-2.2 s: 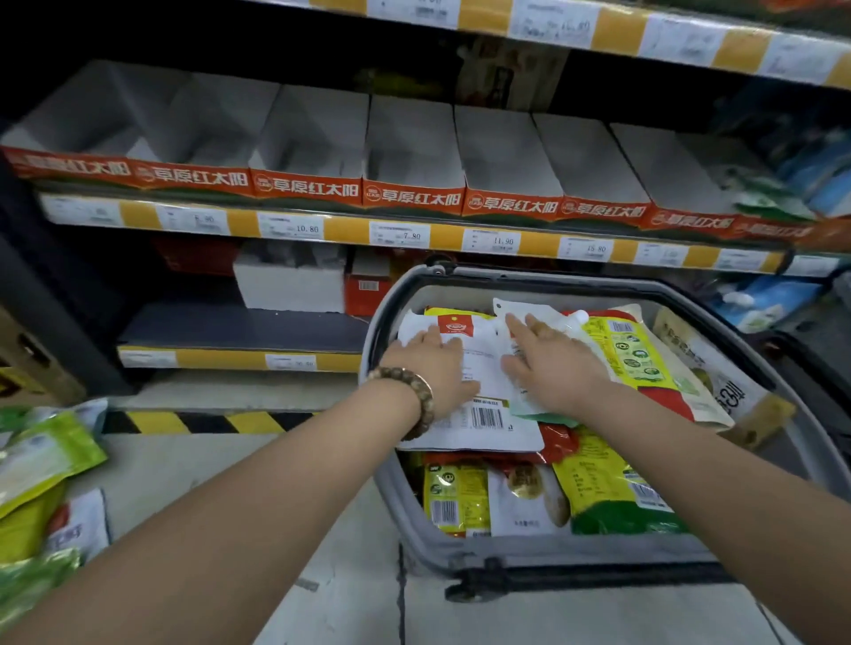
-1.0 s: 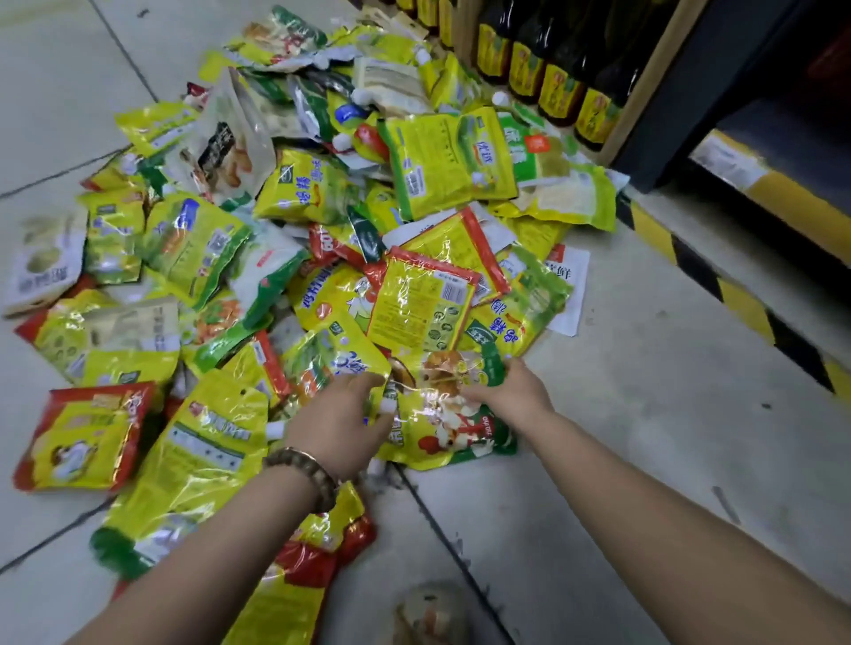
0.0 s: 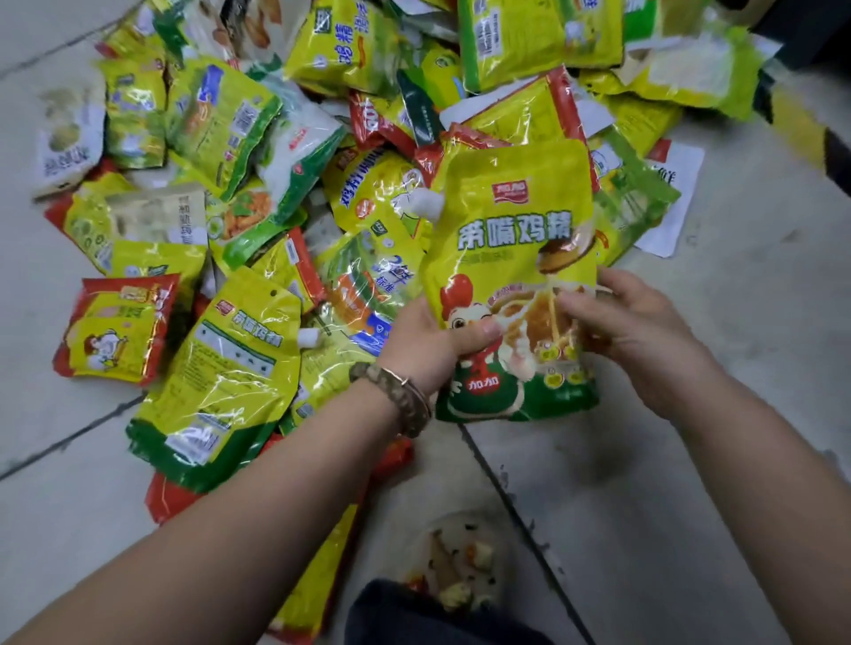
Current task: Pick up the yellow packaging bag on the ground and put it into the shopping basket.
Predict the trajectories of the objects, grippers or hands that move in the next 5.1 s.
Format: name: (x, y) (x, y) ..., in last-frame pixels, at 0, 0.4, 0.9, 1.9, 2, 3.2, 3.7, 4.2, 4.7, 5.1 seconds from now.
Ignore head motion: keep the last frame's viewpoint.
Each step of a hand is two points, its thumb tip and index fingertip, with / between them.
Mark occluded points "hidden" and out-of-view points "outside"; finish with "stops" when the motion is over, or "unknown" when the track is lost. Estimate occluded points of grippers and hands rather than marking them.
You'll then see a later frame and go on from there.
yellow spouted pouch with cartoon rooster: (512, 286) (546, 330) (564, 350) hidden hidden hidden hidden hidden hidden hidden
yellow-green 3鲜 spouted pouch: (356, 306) (364, 322) (359, 336) hidden hidden hidden hidden hidden hidden hidden
yellow packet with red edges: (459, 149) (459, 149) (459, 149) (459, 149) (459, 149) (459, 149) (459, 149) (459, 149) (459, 149) (467, 210)
left hand: (504, 330)/(489, 309) (397, 284)/(354, 219) (372, 313)/(338, 296) unknown
right hand: (540, 306)/(554, 275) (545, 333)/(550, 320) (554, 347)/(561, 335) unknown

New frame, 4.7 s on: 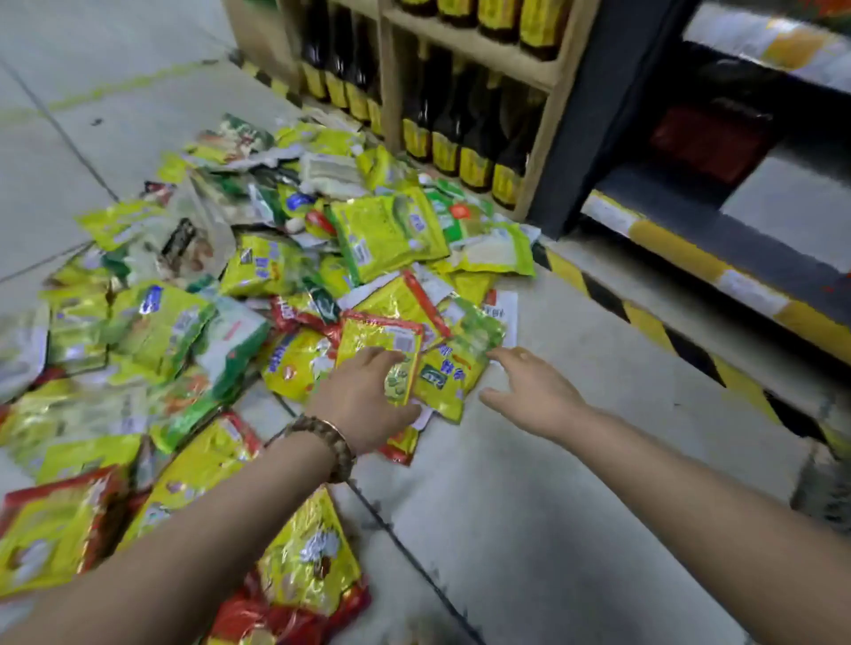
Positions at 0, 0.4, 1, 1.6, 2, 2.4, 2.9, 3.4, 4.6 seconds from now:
yellow packet with red edges: (379, 352) (374, 367) (358, 411) (332, 444) (312, 402) (300, 395) (303, 363) (480, 252) outside
yellow packet with red edges: (403, 303) (403, 303) (382, 318) (403, 333) (369, 409) (362, 394) (368, 373) (569, 310) hidden
white mushroom seasoning packet: (355, 311) (355, 311) (355, 311) (355, 311) (355, 311) (389, 305) (460, 307) (751, 317) hidden
left hand: (424, 402)/(407, 345) (353, 393)/(337, 363) (367, 422)/(357, 417) (341, 447)/(331, 443) (358, 398)/(361, 409) (353, 390)/(345, 397) (360, 370)/(357, 368) (547, 305)/(546, 295) outside
right hand: (478, 391)/(484, 350) (381, 365)/(393, 372) (379, 347)/(382, 320) (400, 330)/(409, 315) (381, 393)/(384, 369) (406, 307)/(410, 306) (467, 306)/(472, 293) (752, 305)/(757, 264) unknown

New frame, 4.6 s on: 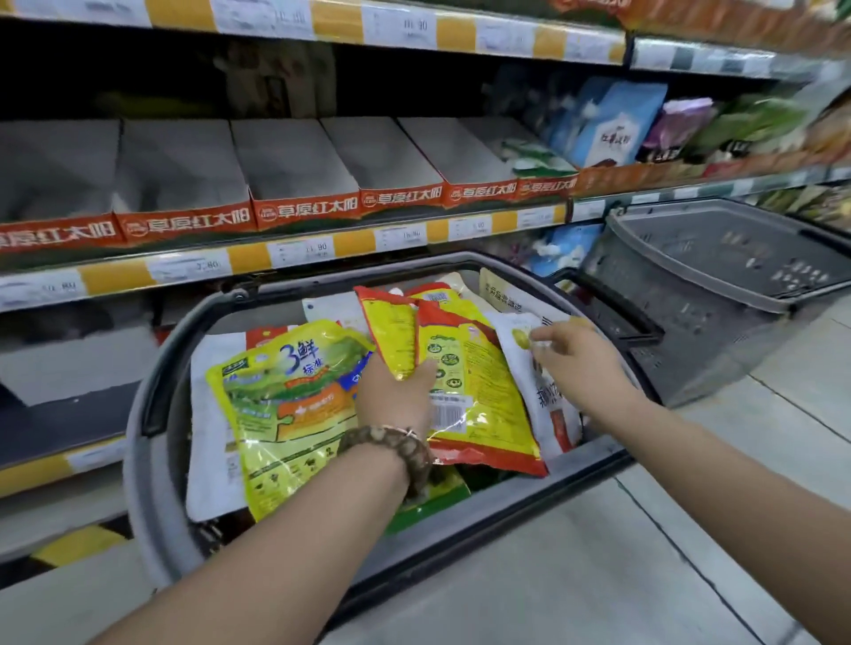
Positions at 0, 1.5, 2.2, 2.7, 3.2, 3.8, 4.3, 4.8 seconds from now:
yellow packet with red edges: (390, 332) (463, 385) (360, 511) stops
yellow packet with red edges: (472, 392) (521, 378) (506, 381) stops
left hand: (427, 349)/(368, 344) (480, 372)/(458, 326) (288, 400)/(259, 321) outside outside outside outside outside
right hand: (535, 347)/(526, 336) (508, 365)/(522, 330) (299, 403)/(319, 312) outside outside outside outside outside

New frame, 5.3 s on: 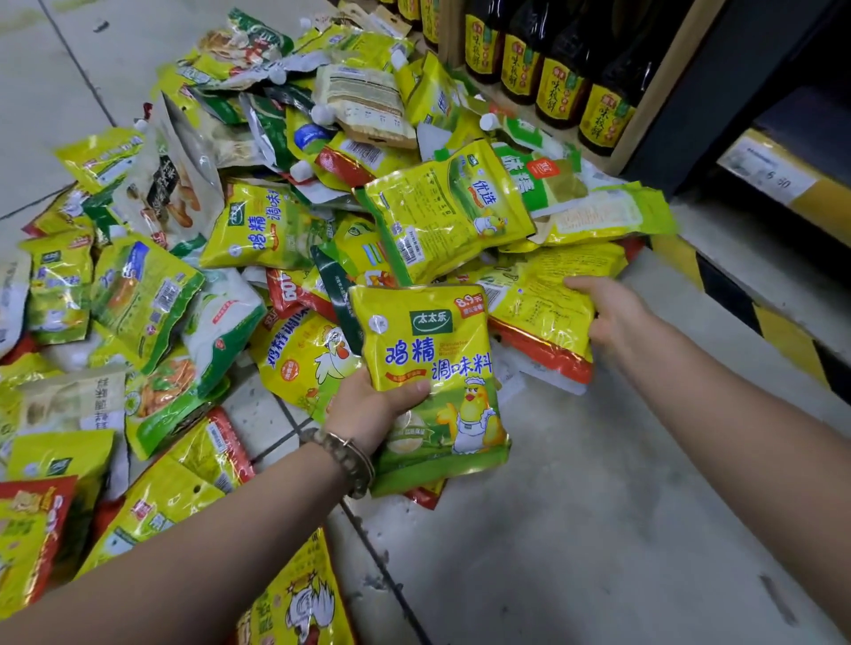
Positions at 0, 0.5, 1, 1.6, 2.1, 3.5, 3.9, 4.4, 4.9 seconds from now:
yellow-green Totole chicken seasoning bag: (428, 386) (517, 376) hidden hidden hidden hidden hidden hidden hidden
large yellow bag with red edges: (552, 303) (823, 370) hidden hidden hidden hidden hidden hidden hidden
white mushroom seasoning packet: (579, 347) (579, 347) (579, 347) (579, 347) (579, 347) (579, 347) (579, 347) (544, 331) (491, 388)
left hand: (434, 384)/(420, 372) (501, 368)/(498, 345) outside unknown
right hand: (557, 287)/(550, 282) outside unknown

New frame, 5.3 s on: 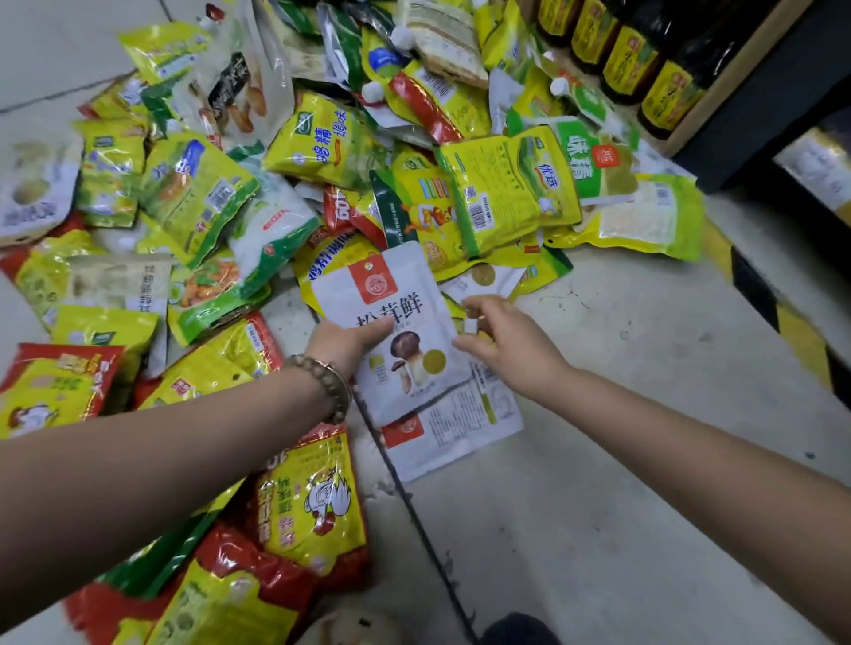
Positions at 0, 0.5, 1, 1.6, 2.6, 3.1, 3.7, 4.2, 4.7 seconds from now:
white mushroom seasoning packet: (392, 332) (307, 358) (322, 320) (133, 335) (391, 302) hidden hidden hidden hidden
white mushroom seasoning packet: (452, 423) (451, 397) (393, 356) (226, 365) (445, 344) hidden hidden hidden hidden
red-yellow packet with chicken picture: (312, 505) (312, 505) (312, 505) (274, 507) (619, 338) (413, 355) (364, 359) (365, 360) (476, 349)
small yellow packet with red edges: (437, 396) (437, 396) (437, 396) (437, 396) hidden hidden (454, 370) (458, 372) (608, 394)
left hand: (397, 321)/(387, 316) (307, 335)/(298, 338) (389, 339)/(376, 342) (219, 347)/(203, 341) (440, 321)/(439, 313) (434, 338)/(413, 336) (375, 343)/(357, 346) (388, 336)/(356, 344) (483, 343)/(468, 324)
right hand: (451, 337)/(458, 301) (454, 375)/(471, 362) (420, 345)/(418, 339) (321, 465)/(343, 470) (659, 328)/(661, 318) (460, 322)/(455, 334) (449, 331)/(465, 351) (467, 347)/(469, 355) (627, 395)/(640, 369)

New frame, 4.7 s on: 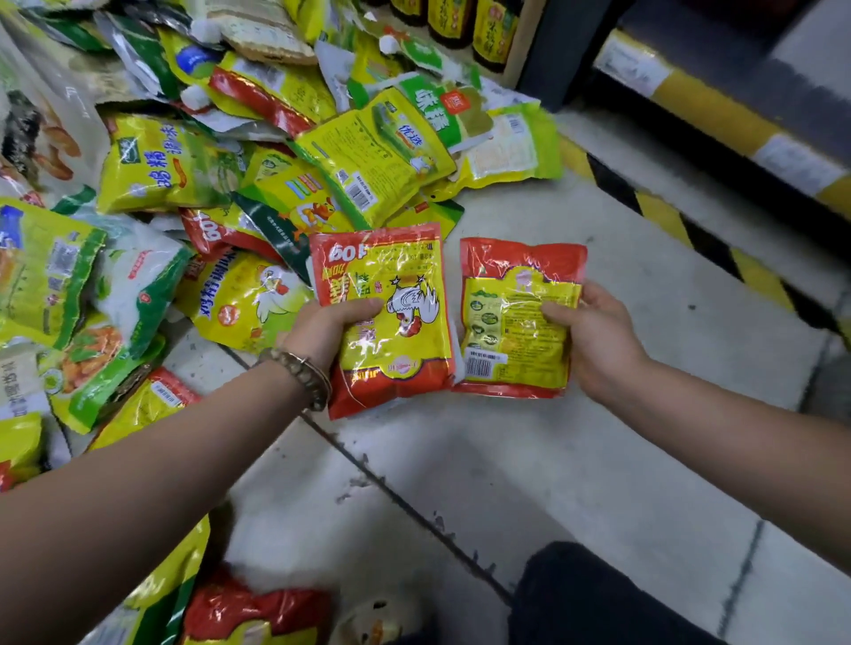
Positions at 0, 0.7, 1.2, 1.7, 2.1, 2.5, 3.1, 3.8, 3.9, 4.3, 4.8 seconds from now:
red-yellow packet with chicken picture: (383, 319) outside hidden hidden hidden hidden hidden hidden hidden hidden hidden
small yellow packet with red edges: (519, 317) outside hidden hidden hidden hidden hidden hidden hidden hidden hidden
left hand: (395, 312)/(380, 300) (825, 198)/(770, 178) unknown
right hand: (538, 312)/(540, 285) outside unknown

